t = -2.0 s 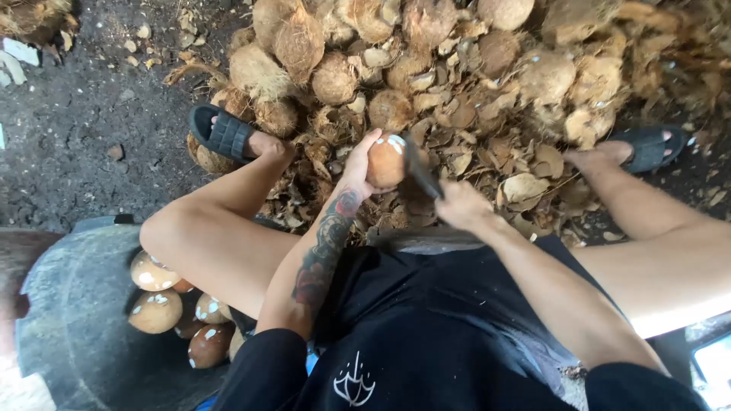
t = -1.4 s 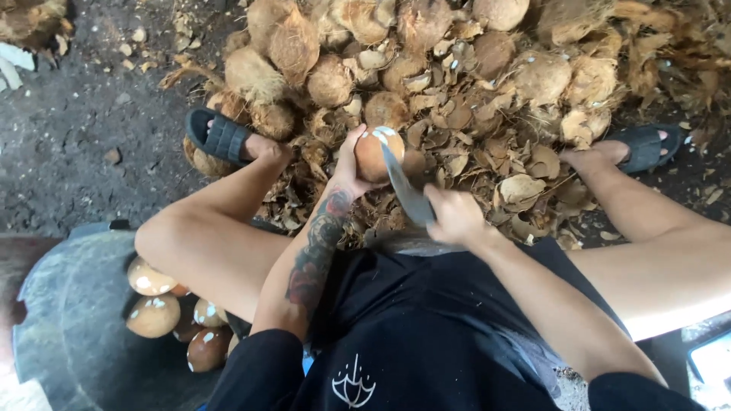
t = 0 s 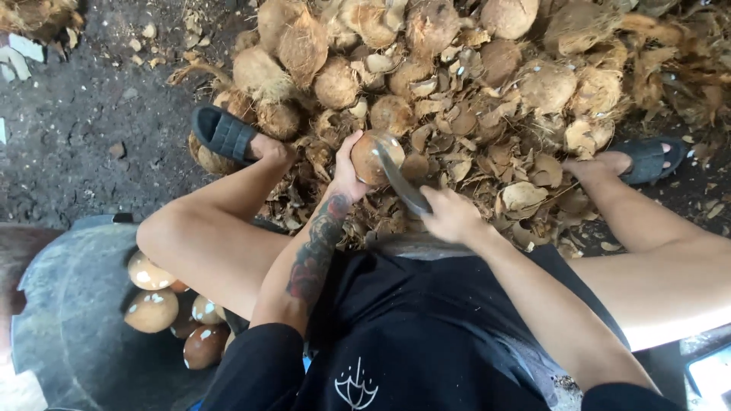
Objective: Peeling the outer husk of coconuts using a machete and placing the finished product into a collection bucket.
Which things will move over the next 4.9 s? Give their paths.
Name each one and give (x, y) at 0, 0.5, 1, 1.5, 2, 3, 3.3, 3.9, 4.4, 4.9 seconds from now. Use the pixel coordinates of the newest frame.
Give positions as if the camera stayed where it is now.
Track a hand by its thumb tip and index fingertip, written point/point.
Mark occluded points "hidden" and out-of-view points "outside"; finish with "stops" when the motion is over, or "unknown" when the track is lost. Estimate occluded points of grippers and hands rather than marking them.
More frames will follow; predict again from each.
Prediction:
smooth brown coconut with white patches: (377, 158) (377, 160) (369, 179) (374, 150) (213, 169) (161, 344) stops
curved machete: (400, 183) (440, 167) (451, 142) (440, 176) stops
left hand: (362, 133)/(376, 137) (359, 132)/(375, 130) (362, 154)/(373, 160) (358, 110)/(364, 97) (139, 191)/(178, 124) (181, 344)/(157, 333) (147, 357)/(135, 345) (190, 115)/(199, 97) (325, 104)/(345, 88) (369, 149)/(385, 60)
right hand: (422, 217)/(421, 201) (438, 197)/(445, 199) (447, 173)/(468, 152) (349, 143)/(372, 129) (183, 154)/(192, 134) (186, 254)/(193, 250) (170, 248)/(175, 247) (387, 18)/(378, 23) (378, 139)/(419, 105) (406, 103)/(408, 107)

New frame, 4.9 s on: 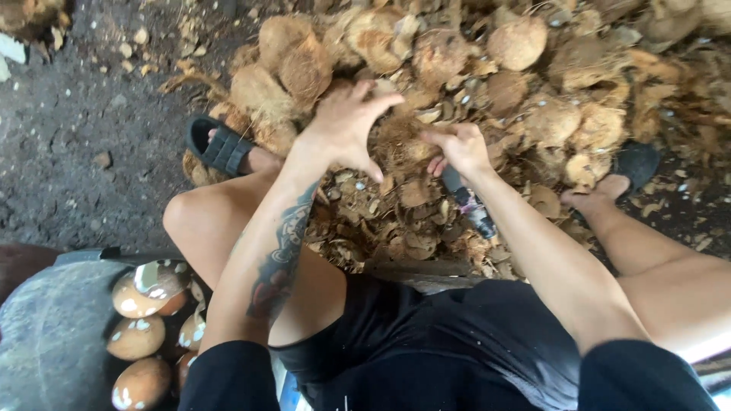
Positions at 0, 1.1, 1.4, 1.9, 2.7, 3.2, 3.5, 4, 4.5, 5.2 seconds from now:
hairy brown coconut: (399, 142) (440, 190) (437, 182) (441, 184) (446, 170) (471, 167) (470, 185) (460, 202) (451, 200) (436, 190)
left hand: (382, 184)/(402, 93) (444, 217)/(449, 163) (464, 214)/(437, 141) (463, 205)/(442, 135) (461, 202)/(445, 134) (474, 204)/(468, 136) (480, 216)/(482, 154) (474, 214)/(477, 159) (459, 221)/(463, 182) (449, 197)/(436, 144)
right hand: (420, 136)/(421, 138) (455, 171)/(458, 155) (457, 163)/(456, 159) (466, 155)/(460, 136) (461, 140)/(466, 136) (515, 111)/(499, 124) (615, 76)/(607, 77) (476, 178)/(472, 148) (463, 175)/(459, 161) (495, 143)/(484, 118)

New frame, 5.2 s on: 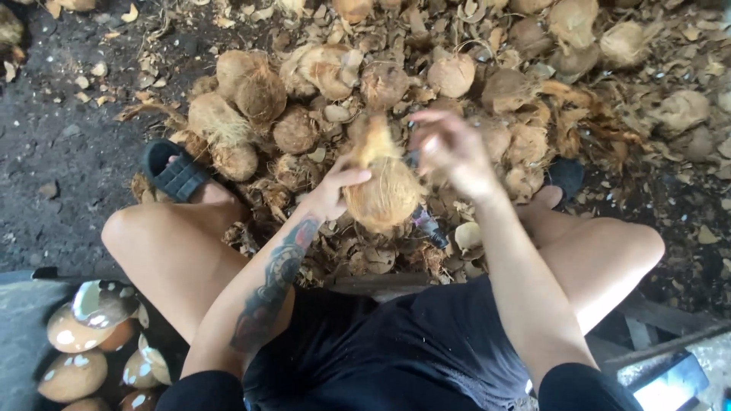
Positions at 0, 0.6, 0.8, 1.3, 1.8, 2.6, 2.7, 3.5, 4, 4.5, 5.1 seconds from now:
hairy brown coconut: (382, 188) (393, 190) (393, 188) (402, 184) (394, 186) (396, 189) (395, 208) (398, 171) (390, 188) (393, 190) (400, 187)
left hand: (391, 192)/(380, 147) (411, 199)/(402, 159) (407, 194)/(397, 151) (424, 195)/(406, 151) (411, 191)/(405, 159) (380, 162)/(380, 156) (405, 193)/(400, 159) (416, 196)/(396, 154) (398, 148)/(391, 123) (394, 139)/(385, 150) (379, 127)/(396, 139)
right hand: (425, 138)/(416, 119) (409, 146)/(408, 138) (400, 146)/(392, 140) (419, 136)/(421, 141) (397, 143)/(399, 145) (440, 113)/(413, 107) (390, 160)/(382, 138) (408, 125)/(411, 144) (399, 140)/(403, 151) (409, 128)/(405, 140) (429, 119)/(413, 128)

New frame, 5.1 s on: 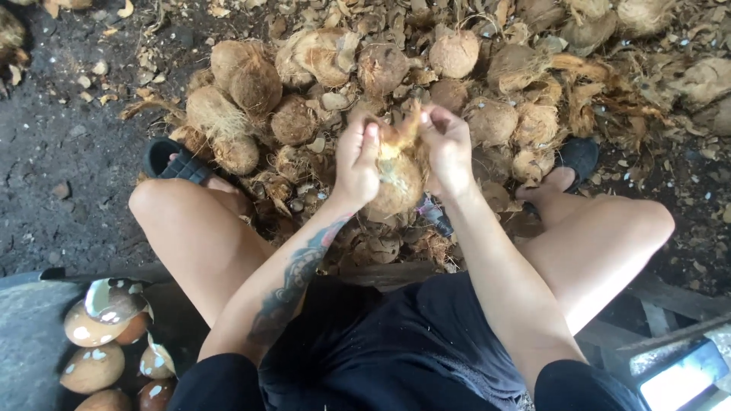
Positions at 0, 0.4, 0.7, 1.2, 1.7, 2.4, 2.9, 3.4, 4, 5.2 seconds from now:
hairy brown coconut: (395, 183) (411, 166) (374, 162) (382, 143) (370, 161) (375, 153) (367, 169) (359, 163) (357, 184) (326, 186)
strip of coconut husk fiber: (413, 120) (468, 110) (479, 116) hidden hidden hidden hidden hidden hidden hidden
tuft of coconut husk fiber: hidden hidden hidden hidden hidden (427, 124) (403, 132) (403, 129) (523, 92) hidden
left hand: (371, 122)/(388, 133) (356, 110)/(367, 134) (321, 133)/(309, 137) (347, 101)/(355, 107) (382, 121)/(384, 124) (366, 110)/(377, 125) (321, 90)/(338, 101) (381, 179)/(363, 131) (348, 160)/(364, 150) (304, 159)/(330, 153)
right hand: (423, 110)/(407, 120) (494, 94)/(489, 101) (513, 74)/(500, 80) (413, 119)/(402, 103) (378, 150)/(372, 129) (455, 98)/(443, 97) (393, 157)/(386, 109) (379, 145)/(385, 137) (471, 93)/(470, 78) (334, 179)/(335, 160)

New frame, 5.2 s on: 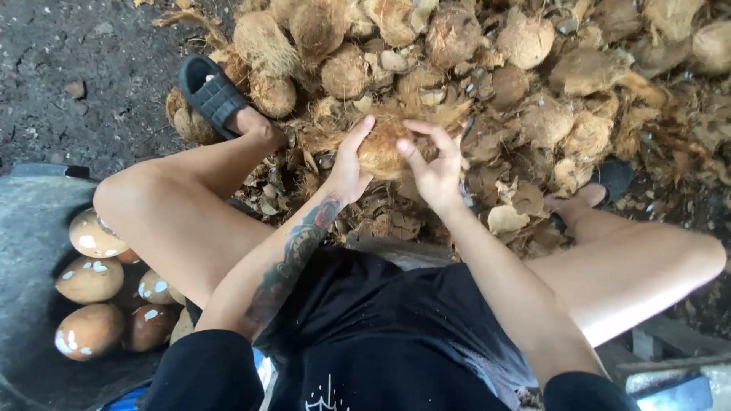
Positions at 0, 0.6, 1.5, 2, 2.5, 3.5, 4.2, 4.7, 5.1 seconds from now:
curved machete: (453, 179) (453, 179) (453, 179) (453, 179) (453, 179) (440, 163) (520, 195) (420, 212) (422, 210)
hairy brown coconut: (386, 146) (397, 173) (439, 186) (427, 151) (381, 147) (360, 175) (368, 161) (368, 164) (365, 152)
tuft of coconut husk fiber: (323, 139) (360, 157) (540, 147) (644, 152) (657, 117) hidden hidden hidden hidden
left hand: (375, 111)/(393, 113) (404, 203)/(406, 142) (437, 226)/(446, 145) (415, 119)/(434, 129) (366, 119)/(379, 125) (347, 145)/(363, 156) (358, 130)/(368, 144) (357, 133)/(364, 141) (351, 120)/(372, 128)
right hand: (397, 141)/(403, 121) (433, 129)/(434, 122) (573, 148)/(564, 158) (626, 148)/(647, 164) (632, 108)/(665, 116) (439, 207)/(450, 191) (447, 265)/(448, 258) (413, 272)/(409, 281) (414, 234)/(413, 244)

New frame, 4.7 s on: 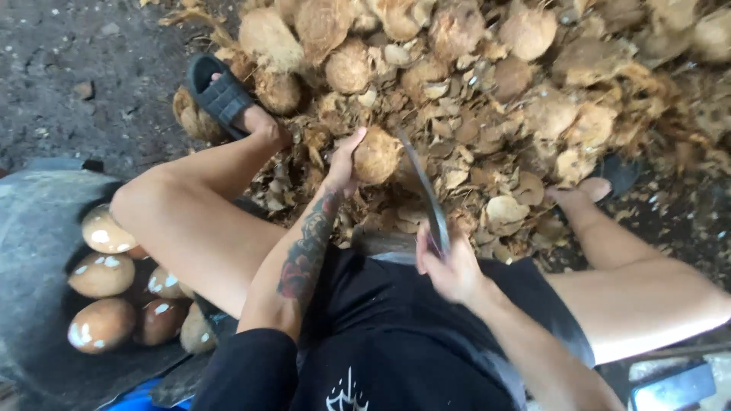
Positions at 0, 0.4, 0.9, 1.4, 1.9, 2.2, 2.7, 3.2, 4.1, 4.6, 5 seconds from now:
curved machete: (428, 200) (429, 200) (411, 197) (412, 192) (478, 237) (408, 188) (437, 165) (440, 181) (486, 177) (452, 183) (414, 192)
left hand: (366, 124)/(372, 133) (361, 111)/(380, 120) (364, 120)/(378, 128) (370, 117)/(380, 129) (371, 123)/(378, 134) (374, 126)/(375, 128) (356, 118)/(379, 123) (364, 127)/(381, 131) (345, 129)/(355, 141) (361, 128)/(375, 137) (363, 129)/(377, 132)
right hand: (422, 258)/(417, 267) (421, 223)/(421, 234) (412, 231)/(417, 225) (413, 229)/(418, 204) (414, 231)/(410, 228) (413, 238)/(417, 241) (417, 221)/(421, 213) (429, 213)/(426, 223) (435, 232)/(437, 236) (436, 221)/(432, 224) (420, 237)/(423, 242)

